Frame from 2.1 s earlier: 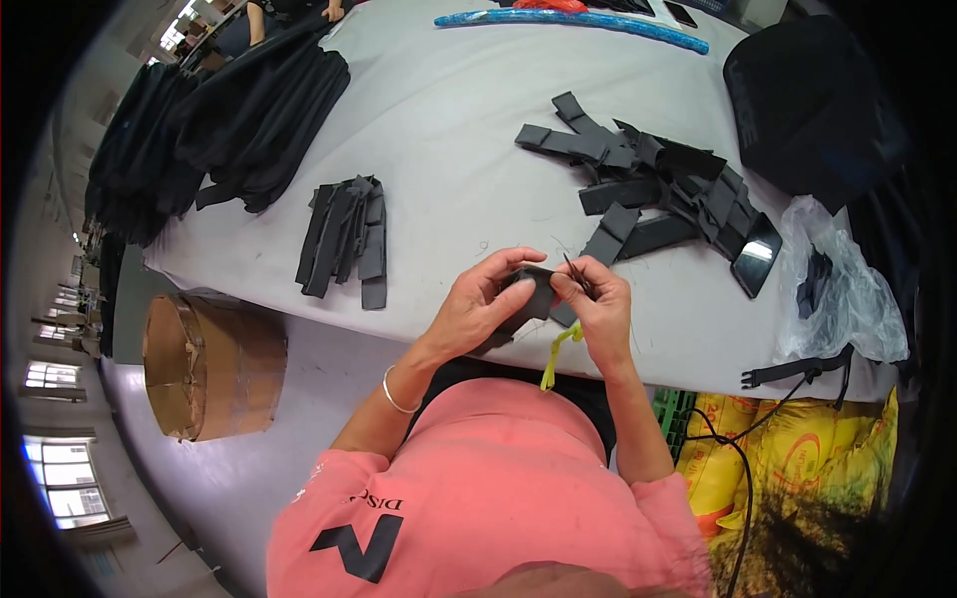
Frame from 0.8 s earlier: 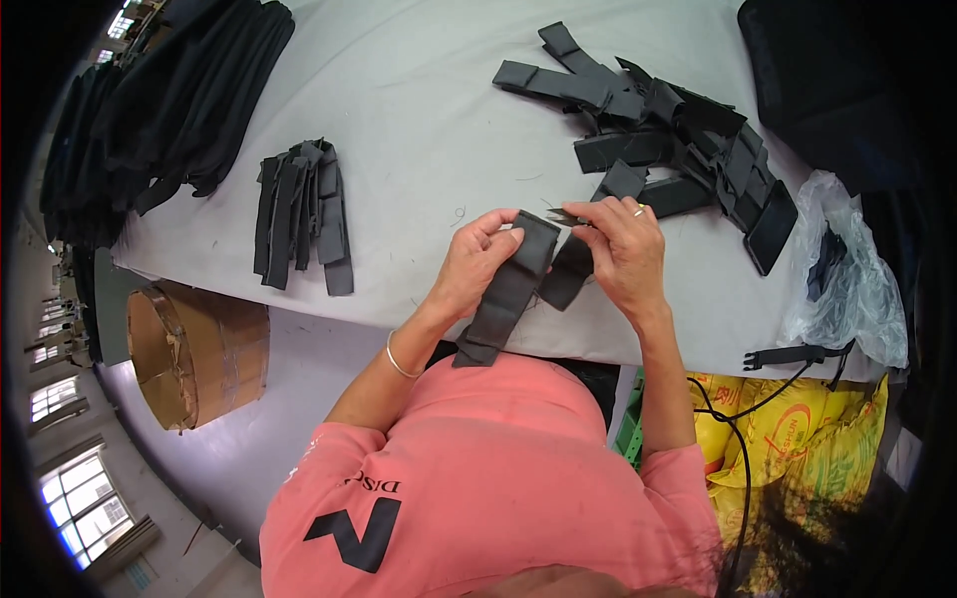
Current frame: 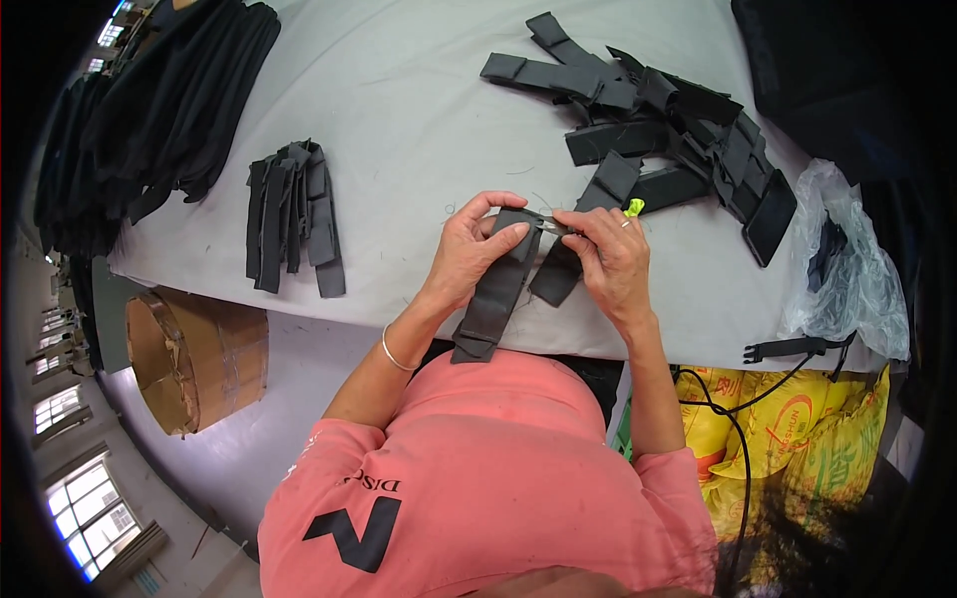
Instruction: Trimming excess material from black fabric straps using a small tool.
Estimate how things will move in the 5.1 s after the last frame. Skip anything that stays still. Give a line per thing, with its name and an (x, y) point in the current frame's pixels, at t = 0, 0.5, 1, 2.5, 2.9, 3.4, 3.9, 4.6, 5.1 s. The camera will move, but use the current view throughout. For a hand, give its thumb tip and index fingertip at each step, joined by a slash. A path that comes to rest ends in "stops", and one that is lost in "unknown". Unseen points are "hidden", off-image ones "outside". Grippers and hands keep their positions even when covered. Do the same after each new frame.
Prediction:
black fabric strap: (498, 286) (498, 287) (497, 287) (502, 216) (502, 212) (507, 208) (485, 177) (498, 191) (496, 197)
thread snips with yellow ribbon: (559, 227) (556, 226) (541, 245) (559, 275) (562, 271) (581, 250) (590, 224) (564, 222) (544, 219)
left hand: (521, 225)/(522, 203) (511, 228)/(521, 205) (486, 229)/(515, 199) (473, 181)/(483, 175) (480, 178)/(479, 178) (495, 191)/(482, 159) (493, 202)/(459, 156) (510, 227)/(472, 172) (511, 234)/(474, 178)
right hand: (566, 237)/(559, 216) (574, 232)/(562, 215) (536, 254)/(534, 231) (553, 271)/(545, 258) (568, 266)/(552, 252) (582, 253)/(570, 233) (570, 226)/(575, 193) (562, 227)/(563, 216) (546, 227)/(546, 213)

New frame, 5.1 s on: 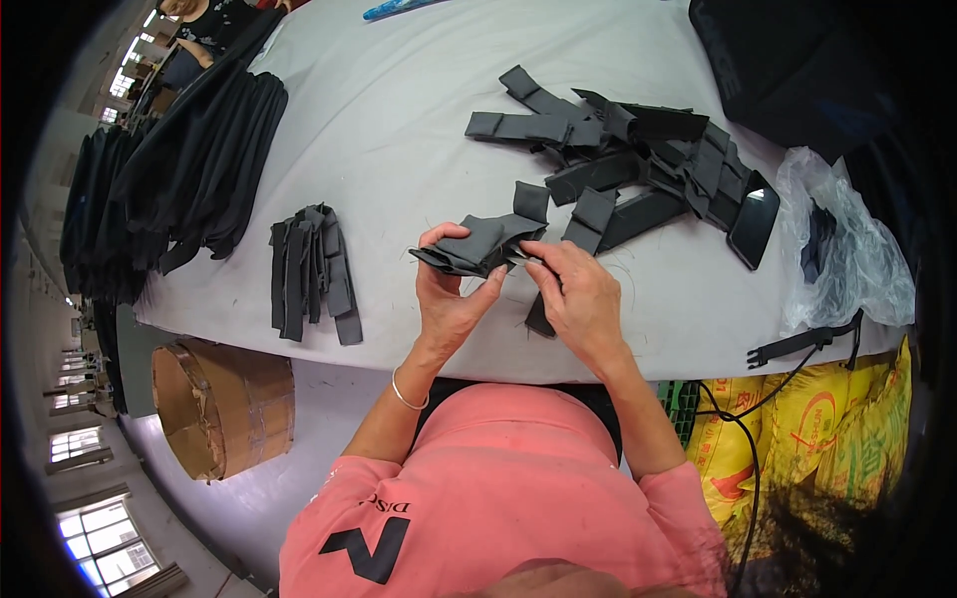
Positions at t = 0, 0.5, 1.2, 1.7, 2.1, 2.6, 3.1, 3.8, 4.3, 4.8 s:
black fabric strap: (484, 244) (487, 246) (476, 239) (498, 280) (507, 304) (500, 316) (514, 309) (506, 297) (496, 284) (498, 281)
thread snips with yellow ribbon: (529, 259) (524, 256) (524, 265) (575, 258) (556, 247) (569, 243) (565, 254) (552, 275) (561, 273) (549, 281)
left hand: (502, 275)/(463, 229) (504, 281)/(466, 233) (490, 245)/(463, 196) (500, 252)/(494, 211) (522, 277)/(530, 244) (515, 302)/(534, 267) (521, 292)/(526, 266) (502, 279)/(530, 267) (485, 272)/(515, 266) (487, 268)/(516, 263)
right hand: (532, 265)/(531, 253) (523, 253)/(530, 251) (533, 264)/(531, 266) (569, 262)/(565, 248) (562, 251)/(556, 232) (570, 246)/(563, 233) (557, 258)/(557, 252) (549, 280)/(546, 271) (552, 283)/(552, 258) (545, 290)/(545, 273)

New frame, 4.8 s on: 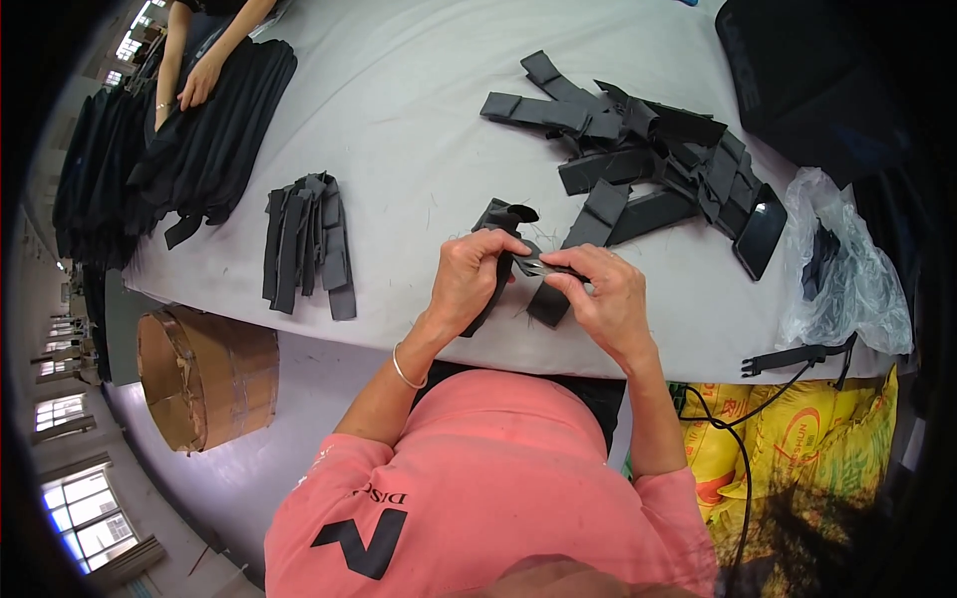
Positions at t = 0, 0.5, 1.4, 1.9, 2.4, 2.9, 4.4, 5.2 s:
black fabric strap: (501, 265) (499, 240) (500, 261) (504, 263) (505, 264) (508, 265) (500, 270) (502, 270)
thread snips with yellow ribbon: (555, 269) (563, 270) (557, 279) (533, 275) (540, 273) (539, 254) (558, 260) (554, 268)
left hand: (491, 251)/(522, 249) (479, 245)/(509, 243) (501, 233)/(508, 216) (510, 243)/(516, 221) (512, 250)/(519, 225) (513, 268)/(520, 221) (510, 255)/(507, 241) (514, 271)/(519, 235)
right hand: (550, 279)/(551, 261) (550, 280)/(534, 260) (546, 287)/(539, 246) (536, 284)/(532, 265) (538, 278)/(537, 265) (540, 261)/(537, 244) (551, 266)/(550, 248) (544, 269)/(542, 256)

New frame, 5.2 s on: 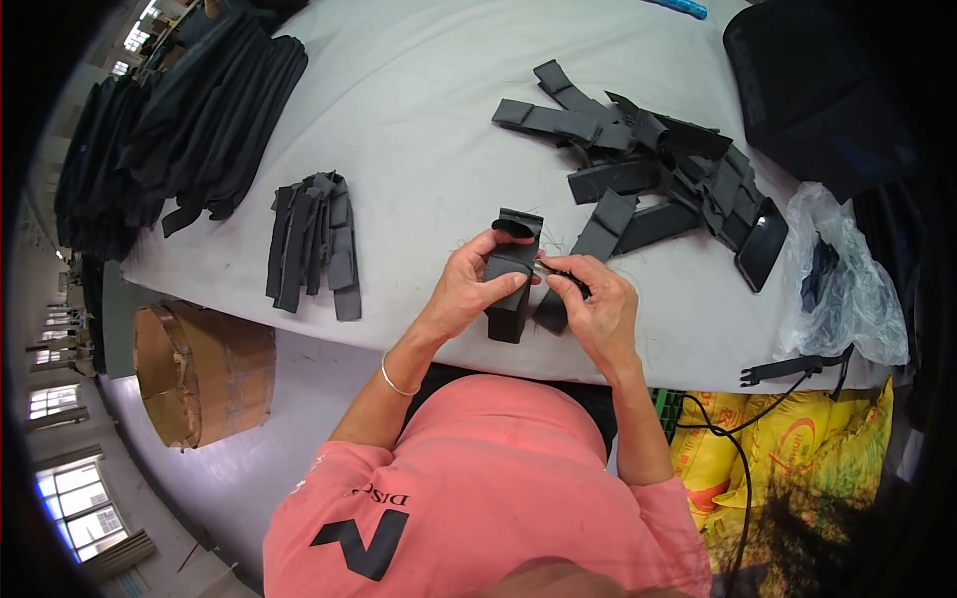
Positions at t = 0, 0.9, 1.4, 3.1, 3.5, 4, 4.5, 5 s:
black fabric strap: (510, 275) (512, 276) (524, 263) (535, 281) (533, 281) (533, 284) (532, 283) (526, 278)
thread snips with yellow ribbon: (561, 275) (568, 269) (574, 287) (578, 253) (565, 252) (567, 257) (562, 258) (583, 262)
left hand: (522, 277)/(527, 241) (525, 282)/(530, 242) (541, 309)/(541, 282) (519, 248)/(501, 284) (518, 252)/(503, 287) (519, 255)/(501, 289) (520, 256)/(497, 291) (511, 252)/(490, 287)
right hand: (552, 275)/(549, 263) (557, 272)/(554, 258) (548, 276)/(556, 245) (577, 260)/(574, 229) (580, 260)/(563, 237) (593, 260)/(564, 241) (579, 262)/(559, 244) (594, 270)/(580, 250)

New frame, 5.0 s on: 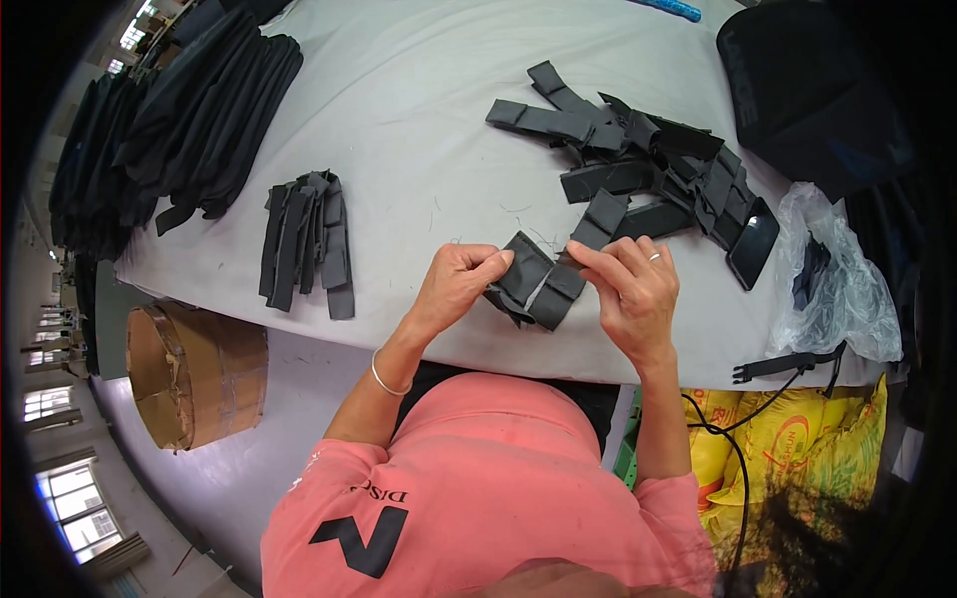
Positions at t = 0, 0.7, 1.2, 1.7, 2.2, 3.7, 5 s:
black fabric strap: (519, 277) (519, 277) (514, 282) (503, 252) (510, 243) (515, 250) (518, 241)
thread snips with yellow ribbon: (576, 260) (573, 273) (571, 272) (582, 283) (547, 288) (540, 298) (544, 267)
left hand: (505, 250)/(483, 285) (506, 252)/(482, 287) (501, 260)/(487, 289) (504, 284)/(489, 262) (513, 279)/(493, 263) (499, 262)/(510, 246) (514, 274)/(516, 256)
right hand: (587, 268)/(573, 248) (587, 276)/(568, 259) (583, 275)/(566, 261) (564, 291)/(562, 266) (546, 293)/(543, 278) (525, 301)/(520, 286) (541, 270)/(539, 256)

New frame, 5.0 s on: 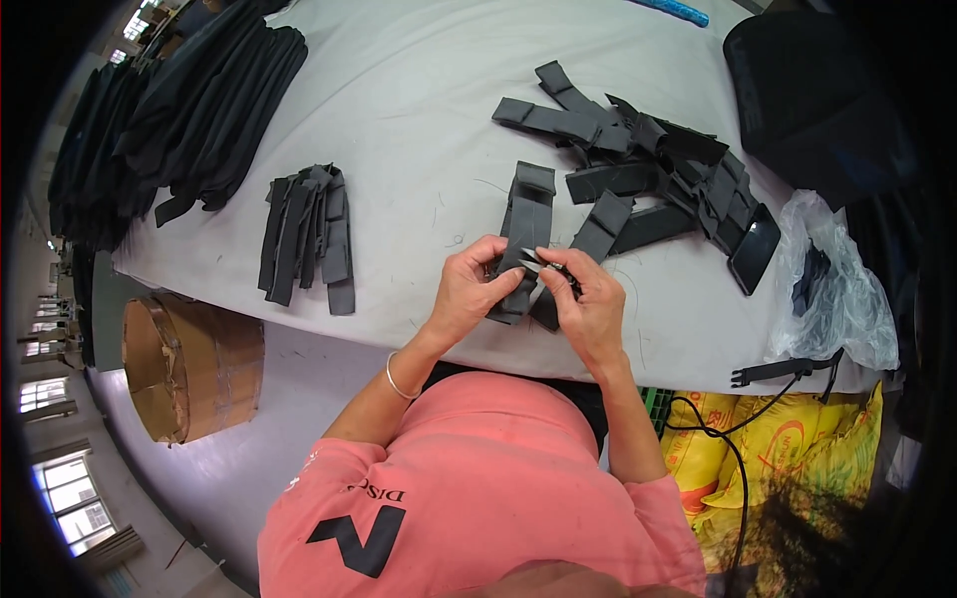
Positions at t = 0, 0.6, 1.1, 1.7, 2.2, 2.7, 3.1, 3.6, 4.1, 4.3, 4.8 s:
black fabric strap: (523, 239) (530, 251) (542, 262) (507, 267) (513, 271) stops
thread snips with yellow ribbon: (549, 266) (538, 266) (574, 257) (551, 263) (557, 264) (564, 296) (552, 291) (550, 286) (549, 282) (548, 281) hidden
left hand: (518, 273)/(520, 254) (526, 281)/(531, 266) (504, 250)/(505, 231) (500, 229)/(507, 234) (528, 248)/(522, 236) (519, 254)/(517, 239) (524, 253)/(517, 243) (521, 254)/(514, 244) stops
right hand: (546, 269)/(545, 256) (542, 270)/(539, 261) (550, 268)/(551, 236) (529, 282)/(526, 262) (535, 277)/(539, 256) (559, 301)/(562, 289) (554, 297)/(557, 285) (556, 291)/(553, 280) (555, 287)/(552, 279) (548, 287)/(544, 277) (548, 288)/(531, 278)

